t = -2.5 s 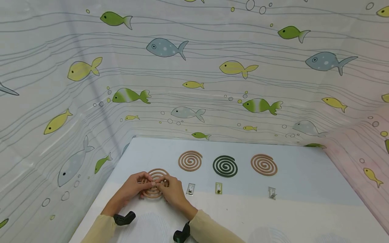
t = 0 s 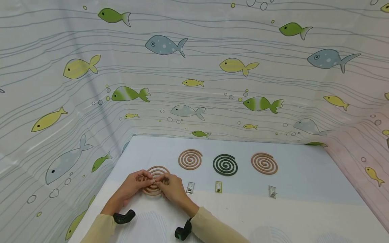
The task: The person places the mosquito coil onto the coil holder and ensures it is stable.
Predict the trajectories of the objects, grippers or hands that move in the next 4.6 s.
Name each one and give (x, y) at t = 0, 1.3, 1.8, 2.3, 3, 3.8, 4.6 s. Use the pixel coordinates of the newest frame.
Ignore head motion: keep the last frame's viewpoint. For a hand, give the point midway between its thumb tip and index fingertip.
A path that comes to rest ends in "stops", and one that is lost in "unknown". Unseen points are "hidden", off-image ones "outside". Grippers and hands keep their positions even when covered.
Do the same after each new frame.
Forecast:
left hand: (149, 181) (149, 182) (149, 183) (148, 183) (148, 183) (144, 183) (140, 174)
right hand: (152, 183) (152, 184) (151, 185) (150, 185) (150, 186) (156, 183) (171, 171)

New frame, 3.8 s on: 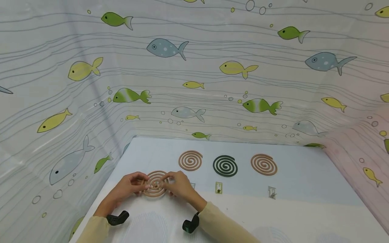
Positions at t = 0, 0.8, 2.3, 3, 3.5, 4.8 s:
left hand: (144, 184) (141, 174) (172, 159) (176, 162) stops
right hand: (157, 183) (171, 172) (192, 160) (194, 158) (197, 159) (194, 157)

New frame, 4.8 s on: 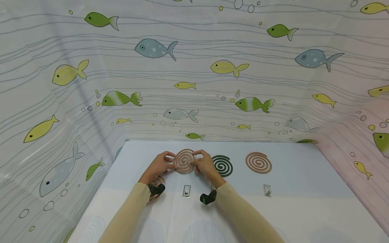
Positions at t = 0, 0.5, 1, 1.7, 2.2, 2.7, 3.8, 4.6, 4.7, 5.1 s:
brown mosquito coil: (185, 161) (185, 159) (182, 159) (183, 163) (183, 164) (184, 168) (185, 178) (186, 184) (186, 185) (186, 188)
left hand: (172, 162) (173, 161) (173, 161) (173, 166) (174, 169) (175, 172) (177, 180) (178, 186) (178, 187) (178, 191)
right hand: (188, 158) (188, 158) (185, 158) (184, 162) (184, 165) (185, 169) (185, 180) (185, 186) (185, 187) (184, 191)

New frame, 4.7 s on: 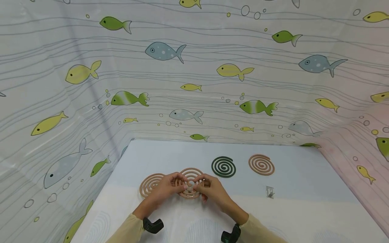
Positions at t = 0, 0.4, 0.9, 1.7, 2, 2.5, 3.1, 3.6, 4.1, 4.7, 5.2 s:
right hand: (189, 186) (189, 189) (188, 191) (188, 191) (188, 190) (188, 191) (188, 191) (189, 189) (189, 190) (190, 188) (196, 181)

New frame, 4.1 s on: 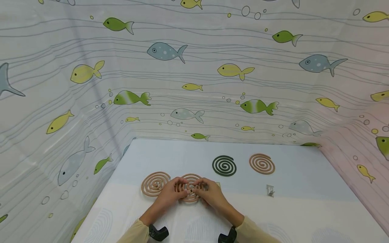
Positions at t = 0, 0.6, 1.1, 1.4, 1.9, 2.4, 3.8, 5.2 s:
left hand: (185, 188) (185, 184) (186, 181) (187, 176) (193, 170) (197, 162) (210, 160) (211, 166)
right hand: (190, 188) (191, 186) (197, 179) (203, 174) (212, 171) (219, 167) (231, 162) (230, 166)

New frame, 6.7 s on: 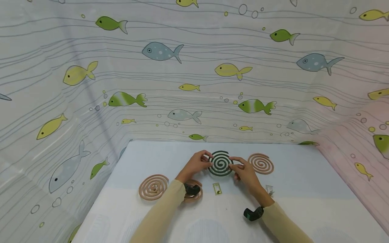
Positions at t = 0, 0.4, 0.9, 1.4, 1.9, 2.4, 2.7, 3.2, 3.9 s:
dark green mosquito coil: (221, 163) (220, 164) (219, 165) (217, 168) (217, 172) (217, 176) (217, 181) (218, 185) (219, 189)
left hand: (210, 161) (210, 162) (210, 165) (210, 169) (209, 173) (210, 177) (211, 183) (212, 187) (213, 191)
right hand: (227, 162) (225, 164) (223, 166) (221, 170) (220, 173) (219, 177) (219, 182) (220, 185) (220, 190)

